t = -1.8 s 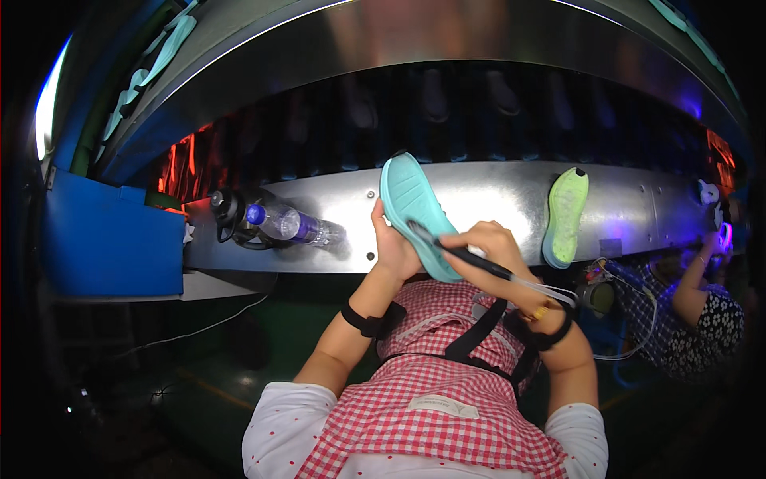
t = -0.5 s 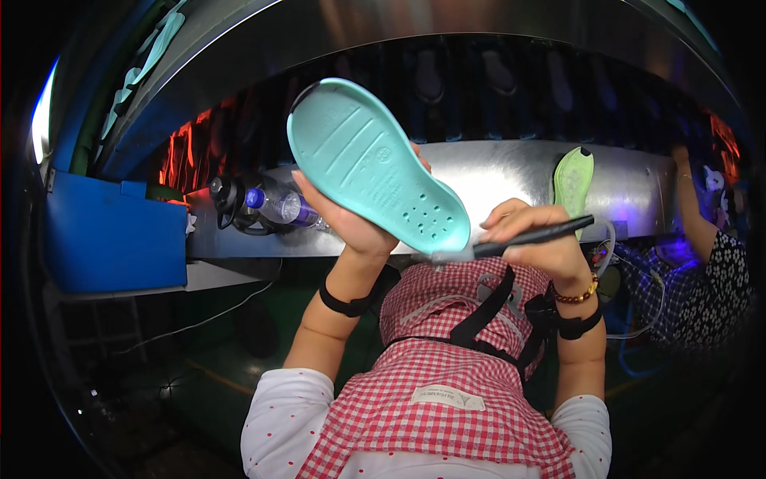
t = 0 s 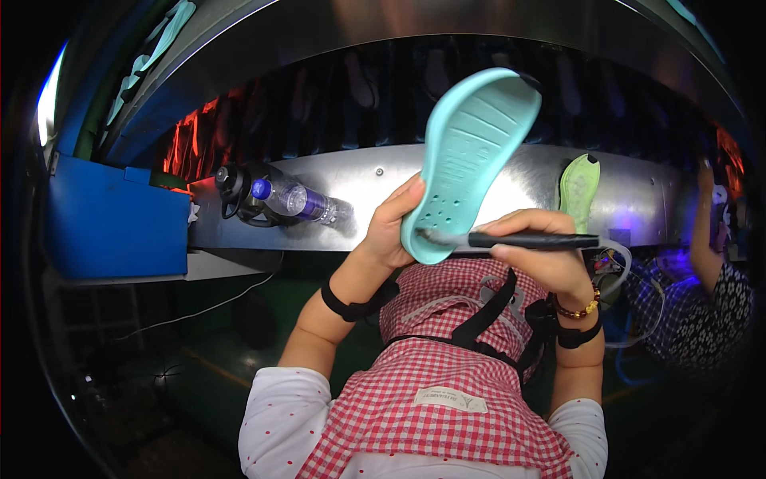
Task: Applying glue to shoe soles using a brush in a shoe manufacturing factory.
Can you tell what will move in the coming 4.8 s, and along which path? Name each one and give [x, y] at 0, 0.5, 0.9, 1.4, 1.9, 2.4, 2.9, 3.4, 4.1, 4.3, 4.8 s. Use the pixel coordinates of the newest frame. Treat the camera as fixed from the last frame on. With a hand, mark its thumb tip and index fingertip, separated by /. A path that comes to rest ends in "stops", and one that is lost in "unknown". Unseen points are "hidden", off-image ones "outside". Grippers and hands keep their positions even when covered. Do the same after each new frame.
black-handled glue brush: [512, 241] [543, 258] [528, 249] [493, 246] [496, 273] [501, 260] [519, 227] [487, 259] [505, 277] [510, 269] [524, 248]
turquoise shoe sole: [467, 164] [468, 223] [443, 206] [430, 208] [416, 183] [411, 164] [416, 142] [438, 135] [492, 185] [481, 209] [457, 202]
left hand: [412, 175]/[453, 165] [439, 206]/[463, 211] [377, 186]/[430, 197] [364, 174]/[441, 162] [334, 162]/[413, 129] [342, 158]/[415, 129] [340, 125]/[409, 101] [367, 161]/[426, 129] [438, 172]/[475, 167] [451, 190]/[483, 189] [430, 185]/[457, 186]
right hand: [495, 253]/[488, 233] [529, 274]/[515, 259] [520, 264]/[514, 246] [477, 247]/[475, 232] [476, 282]/[465, 262] [490, 255]/[485, 230] [518, 237]/[511, 217] [475, 266]/[467, 247] [495, 291]/[484, 276] [509, 278]/[494, 269] [517, 263]/[500, 242]

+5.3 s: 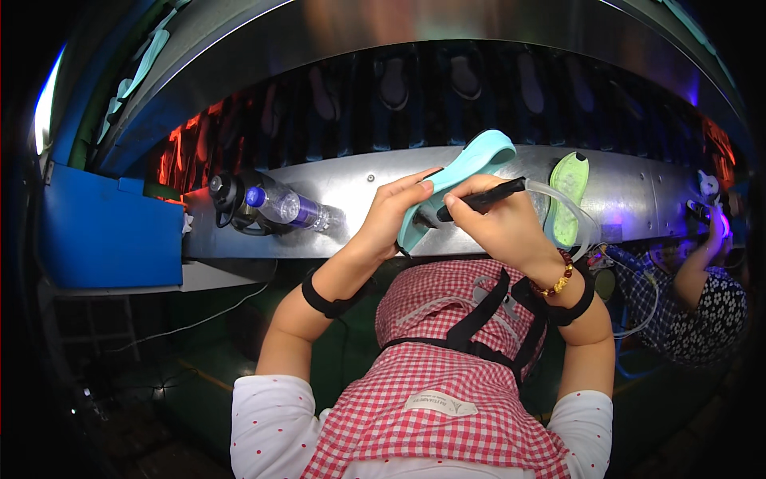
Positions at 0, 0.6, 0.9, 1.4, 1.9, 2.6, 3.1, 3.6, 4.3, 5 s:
black-handled glue brush: [476, 201] [510, 156] [463, 177] [504, 171] [595, 183] [582, 205] [567, 207] [563, 198] [549, 207] [497, 258]
turquoise shoe sole: [455, 186] [432, 185] [426, 183] [406, 179] [377, 136] outside stops
turquoise shoe sole: hidden hidden hidden hidden outside outside outside [232, 18] [472, 201] [430, 200]
left hand: [430, 184]/[447, 172] [406, 177]/[440, 174] [413, 174]/[440, 172] [374, 176]/[416, 169] [270, 167]/[332, 127] outside outside [164, 42]/[176, 24] [418, 173]/[481, 170] [384, 171]/[442, 169]
right hand: [453, 204]/[454, 205] [491, 153]/[491, 143] [454, 182]/[458, 159] [509, 169]/[491, 155] [637, 203]/[613, 179] [578, 208]/[578, 194] [564, 210]/[564, 199] [561, 201]/[558, 190] [550, 213]/[545, 197] [487, 271]/[480, 258]

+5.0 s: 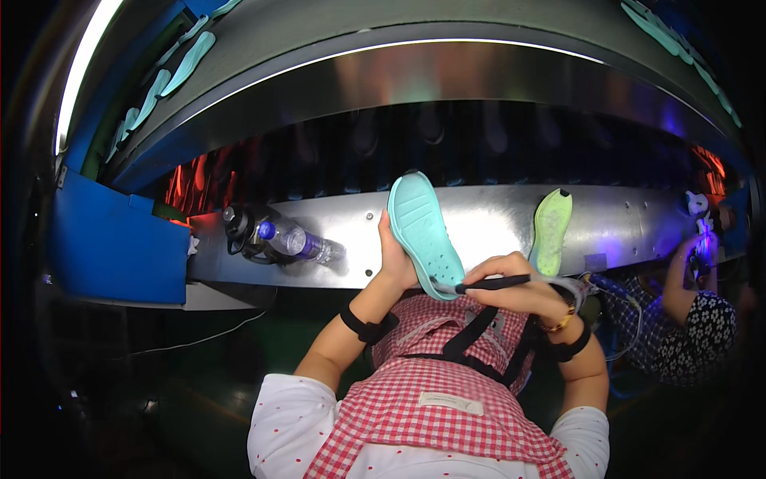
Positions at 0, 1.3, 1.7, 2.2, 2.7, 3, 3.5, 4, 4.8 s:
black-handled glue brush: [483, 285] [494, 259] [495, 271] [528, 286] [521, 298] [502, 251] [484, 286] [498, 260] [495, 255]
turquoise shoe sole: [425, 236] [394, 193] [447, 193] [465, 244] [431, 237] [430, 243] [415, 229] [397, 199] [422, 166]
left hand: [386, 209]/[436, 209] [335, 199]/[414, 168] [392, 203]/[439, 196] [437, 229]/[457, 236] [378, 225]/[419, 225] [375, 202]/[448, 197] [351, 201]/[429, 176] [339, 181]/[410, 157] [360, 186]/[419, 162]
right hand: [475, 297]/[469, 285] [493, 268]/[487, 252] [481, 293]/[473, 275] [519, 304]/[505, 293] [515, 306]/[510, 290] [488, 261]/[486, 242] [471, 299]/[464, 280] [501, 268]/[494, 253] [483, 275]/[476, 256]

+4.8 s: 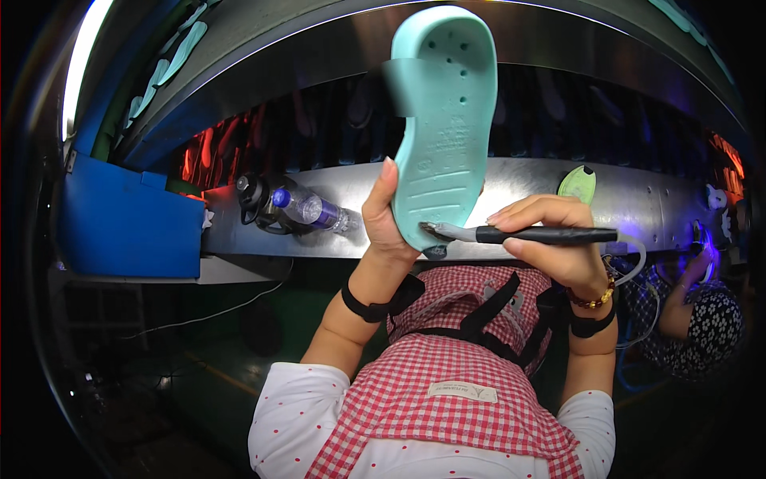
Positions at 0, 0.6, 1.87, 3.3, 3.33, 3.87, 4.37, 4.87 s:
black-handled glue brush: [519, 235] [518, 268] [570, 205] [564, 211] [565, 211] [560, 203] [563, 198] [522, 198]
turquoise shoe sole: [444, 134] [494, 218] [281, 19] outside stops
turquoise shoe sole: hidden hidden outside [678, 18] hidden [395, 12] [479, 210] [484, 225]
left hand: [377, 156]/[441, 131] [474, 195]/[492, 205] [202, 53]/[248, 17] [669, 29]/[653, 5] [663, 27]/[649, 4] [249, 82]/[279, 43] [442, 190]/[478, 190] [442, 192]/[497, 195]
right hand: [506, 256]/[500, 235] [518, 280]/[503, 270] [573, 205]/[570, 195] [566, 211]/[560, 206] [566, 211]/[560, 206] [560, 208]/[557, 197] [561, 202]/[559, 191] [517, 198]/[515, 188]

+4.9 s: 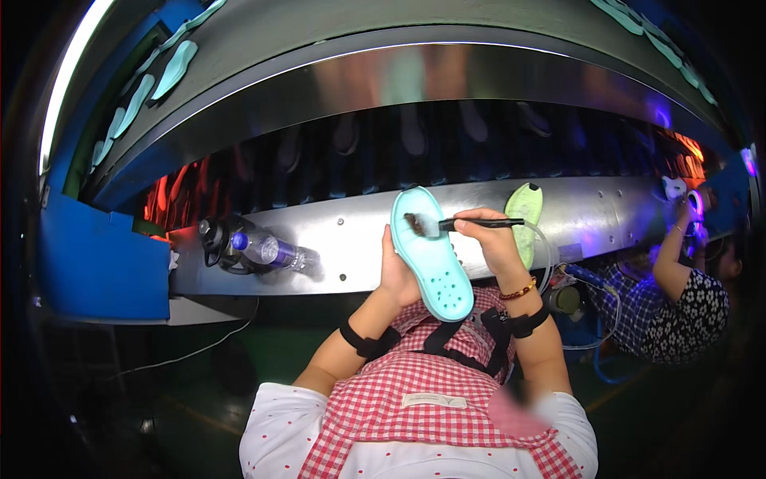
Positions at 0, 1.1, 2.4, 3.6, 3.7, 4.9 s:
black-handled glue brush: [464, 224] [467, 287] [484, 299] [458, 243] [440, 280] [454, 262]
turquoise shoe sole: [431, 254] [391, 231] [461, 238] [402, 242] [382, 234] [361, 199]
left hand: [389, 227]/[441, 225] [335, 212]/[408, 195] [408, 229]/[442, 234] [346, 211]/[414, 206] [331, 212]/[396, 201] [306, 191]/[372, 162]
right hand: [459, 226]/[456, 216] [459, 290]/[451, 274] [472, 306]/[461, 290] [444, 253]/[443, 239] [436, 288]/[432, 274] [460, 268]/[450, 255]

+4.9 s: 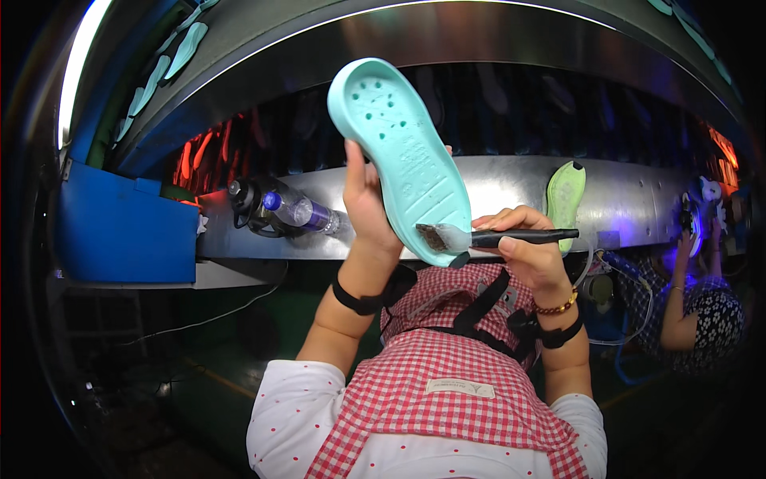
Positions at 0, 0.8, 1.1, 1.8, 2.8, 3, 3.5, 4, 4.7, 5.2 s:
black-handled glue brush: [498, 237] [504, 241] [507, 257] [533, 267] [487, 193] [472, 231] [554, 212] [560, 210] [559, 214] [563, 218]
turquoise shoe sole: [402, 162] [435, 132] [457, 138] [468, 223] [457, 197] [435, 186] [217, 38] outside hidden hidden
left hand: [341, 151]/[414, 123] [367, 160]/[431, 131] [383, 147]/[445, 138] [450, 204]/[466, 211] [436, 189]/[464, 190] [417, 184]/[443, 183] [185, 75]/[219, 35] outside unknown
right hand: [504, 244]/[495, 229] [492, 258]/[482, 240] [502, 276]/[495, 253] [527, 270]/[511, 260] [483, 197]/[488, 177] [472, 232]/[466, 217] [581, 207]/[557, 200] [559, 213]/[558, 203] [557, 215]/[555, 207] [562, 219]/[559, 211]

